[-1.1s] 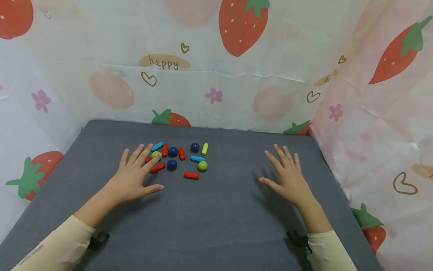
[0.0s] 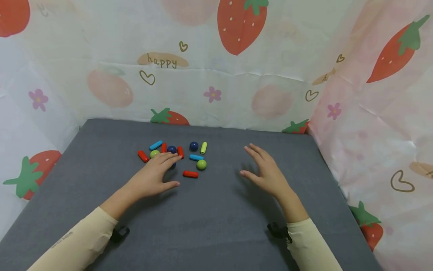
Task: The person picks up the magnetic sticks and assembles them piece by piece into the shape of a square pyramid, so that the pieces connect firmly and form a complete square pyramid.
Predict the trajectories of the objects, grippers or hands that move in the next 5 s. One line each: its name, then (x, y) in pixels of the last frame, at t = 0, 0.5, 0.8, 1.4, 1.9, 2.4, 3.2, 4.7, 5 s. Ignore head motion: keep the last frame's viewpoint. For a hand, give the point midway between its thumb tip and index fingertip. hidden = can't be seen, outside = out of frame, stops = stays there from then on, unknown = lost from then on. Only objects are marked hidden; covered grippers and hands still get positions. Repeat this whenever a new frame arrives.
red magnetic stick: (190, 174) (190, 174) (190, 174) (190, 174) (190, 174) (190, 174) (192, 176) (194, 177) (199, 177)
green magnetic ball: (202, 165) (202, 165) (202, 165) (202, 165) (202, 165) (202, 165) (201, 164) (213, 175) (220, 176)
left hand: (181, 168) (187, 168) (189, 168) (192, 168) (192, 171) (193, 173) (195, 175) (195, 177) (200, 176)
right hand: (239, 159) (229, 158) (224, 159) (213, 158) (208, 158) (204, 159) (201, 161) (210, 172) (217, 173)

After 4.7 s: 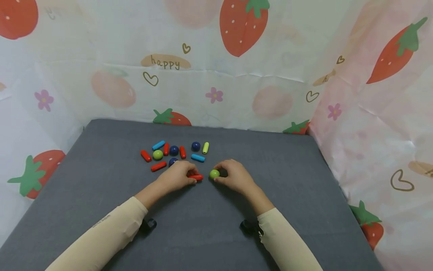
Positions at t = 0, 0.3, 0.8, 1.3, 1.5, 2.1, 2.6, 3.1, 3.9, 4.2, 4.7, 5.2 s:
red magnetic stick: (196, 177) (201, 177) (209, 177) (214, 177) stops
green magnetic ball: (214, 175) (222, 175) (226, 177) stops
left hand: (197, 176) (202, 176) (210, 176) (214, 176) (215, 176) (215, 176) (215, 176) (206, 168) (181, 159) stops
right hand: (212, 172) (219, 173) (223, 174) stops

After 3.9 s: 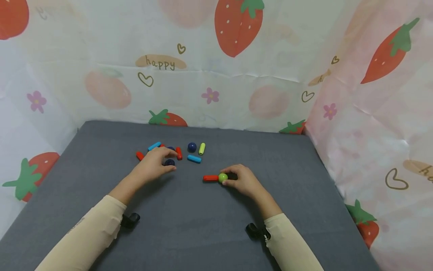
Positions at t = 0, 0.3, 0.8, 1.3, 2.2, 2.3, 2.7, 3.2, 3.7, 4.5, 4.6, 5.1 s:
green magnetic ball: (223, 178) (223, 178) (223, 178) (223, 178) (223, 177) (223, 177) (223, 178) (223, 177) (223, 178) (223, 179) (223, 180) (220, 186)
dark blue magnetic ball: (170, 163) (170, 163) (170, 164) (171, 164) (183, 170) (185, 171) (191, 174) (196, 178) (199, 177) (200, 174) (200, 174) (203, 170)
left hand: (177, 160) (173, 159) (173, 161) (175, 162) (186, 168) (187, 169) (193, 172) (198, 174) (200, 174) (200, 172) (201, 172) (203, 168)

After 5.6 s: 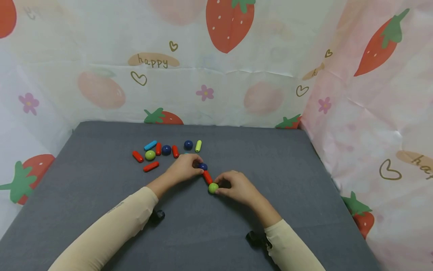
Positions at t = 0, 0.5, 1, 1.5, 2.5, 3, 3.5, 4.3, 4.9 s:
light blue magnetic stick: (189, 155) (189, 155) (189, 155) (189, 155) (189, 155) (189, 155) (191, 157) (192, 158) (192, 166)
left hand: (203, 165) (205, 165) (205, 165) (206, 165) (197, 159) (189, 153) (190, 154) (191, 156) (190, 164)
right hand: (212, 184) (208, 186) (212, 174) (209, 164) stops

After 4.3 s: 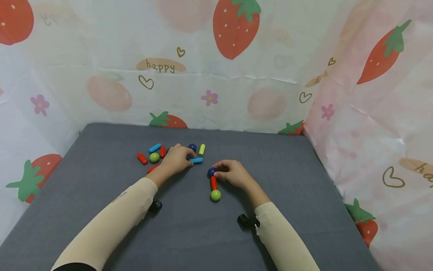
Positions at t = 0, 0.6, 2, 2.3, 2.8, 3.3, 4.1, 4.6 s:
light blue magnetic stick: (196, 160) (196, 168) (204, 174) stops
left hand: (194, 159) (194, 166) (202, 173) (201, 173) (195, 155) (192, 144) stops

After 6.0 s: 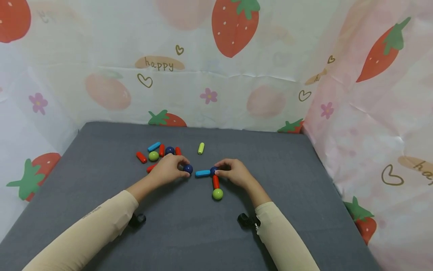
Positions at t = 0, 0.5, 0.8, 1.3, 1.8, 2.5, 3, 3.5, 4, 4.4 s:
red magnetic stick: (216, 182) (216, 182) (216, 182) (214, 185) (211, 193) (203, 194) stops
green magnetic ball: (218, 194) (218, 194) (218, 194) (214, 197) (202, 202) (189, 194) stops
dark blue magnetic ball: (214, 171) (214, 171) (214, 171) (215, 174) (217, 182) (216, 193) stops
light blue magnetic stick: (203, 173) (203, 173) (203, 173) (203, 173) (207, 177) (214, 181) stops
dark blue magnetic ball: (188, 169) (191, 174) (191, 174) (192, 172) (198, 170) (212, 170) stops
left hand: (189, 167) (192, 173) (192, 172) (193, 170) (197, 168) (210, 167) stops
right hand: (212, 167) (212, 167) (212, 167) (213, 170) (215, 179) (215, 187) (217, 176) (214, 166) stops

